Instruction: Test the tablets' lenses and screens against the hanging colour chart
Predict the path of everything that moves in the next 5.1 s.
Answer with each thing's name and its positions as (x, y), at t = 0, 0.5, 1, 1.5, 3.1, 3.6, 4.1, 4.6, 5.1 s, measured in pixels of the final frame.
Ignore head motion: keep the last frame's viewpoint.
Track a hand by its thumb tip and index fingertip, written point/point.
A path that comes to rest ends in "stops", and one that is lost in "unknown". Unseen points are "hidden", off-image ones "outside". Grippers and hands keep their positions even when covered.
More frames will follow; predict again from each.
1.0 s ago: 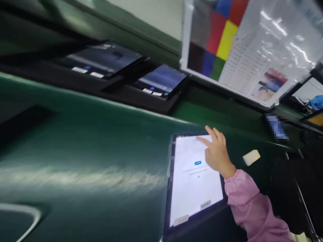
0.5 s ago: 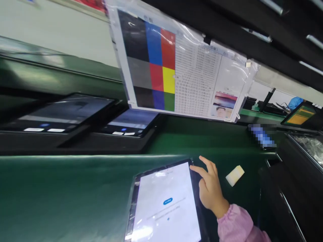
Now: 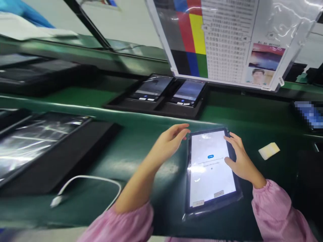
film-covered black tablet: (211, 169) (208, 167) (207, 166) (205, 165) (205, 153) (205, 165) (201, 167) stops
left hand: (189, 131)/(189, 130) (209, 135)/(205, 126) (197, 131)/(199, 129) (193, 140)/(199, 129) (188, 125)/(189, 112) (192, 134)/(192, 116) (192, 137)/(193, 117) (190, 136)/(193, 117) (193, 135)/(195, 118)
right hand: (229, 159)/(224, 139) (226, 154)/(227, 141) (230, 151)/(231, 139) (231, 151)/(231, 140) (228, 148)/(227, 136) (231, 152)/(230, 142) (231, 153)/(232, 143) (231, 153)/(230, 141) (227, 155)/(231, 139)

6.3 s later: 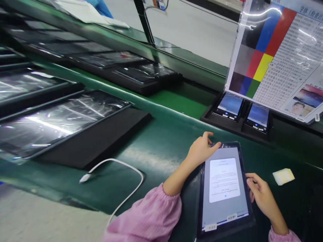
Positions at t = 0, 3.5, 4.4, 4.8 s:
film-covered black tablet: (225, 188) (241, 116) stops
black foam tray: (239, 122) (237, 199) (229, 186) (227, 193)
black tablet with white labels: (229, 106) (230, 171) (208, 165) (211, 157)
black tablet with white labels: (258, 117) (264, 175) (257, 173) (257, 171)
left hand: (219, 143)/(213, 137) (188, 136)/(190, 131) (174, 185)/(175, 154) (174, 180)/(174, 153)
right hand: (247, 179)/(243, 179) outside/(267, 228) (280, 190)/(278, 171) (287, 191)/(287, 171)

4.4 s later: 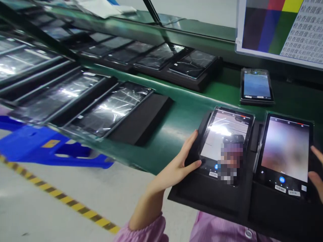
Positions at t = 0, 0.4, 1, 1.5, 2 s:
left hand: (199, 158)/(196, 132) (198, 154)/(194, 131) (199, 154)/(194, 131) (208, 165)/(197, 138) (210, 166)/(198, 138)
right hand: (312, 172)/(311, 151) (319, 171)/(321, 151) outside (289, 176)/(312, 150) (285, 178)/(308, 149)

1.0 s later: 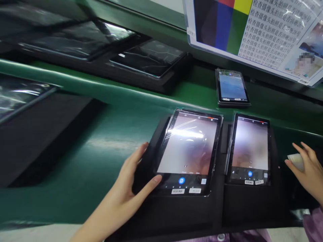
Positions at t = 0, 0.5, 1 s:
left hand: (155, 173)/(144, 145) (171, 184)/(150, 153) (174, 184)/(152, 153)
right hand: (289, 158)/(294, 145) (258, 170)/(274, 143) (255, 173)/(271, 143)

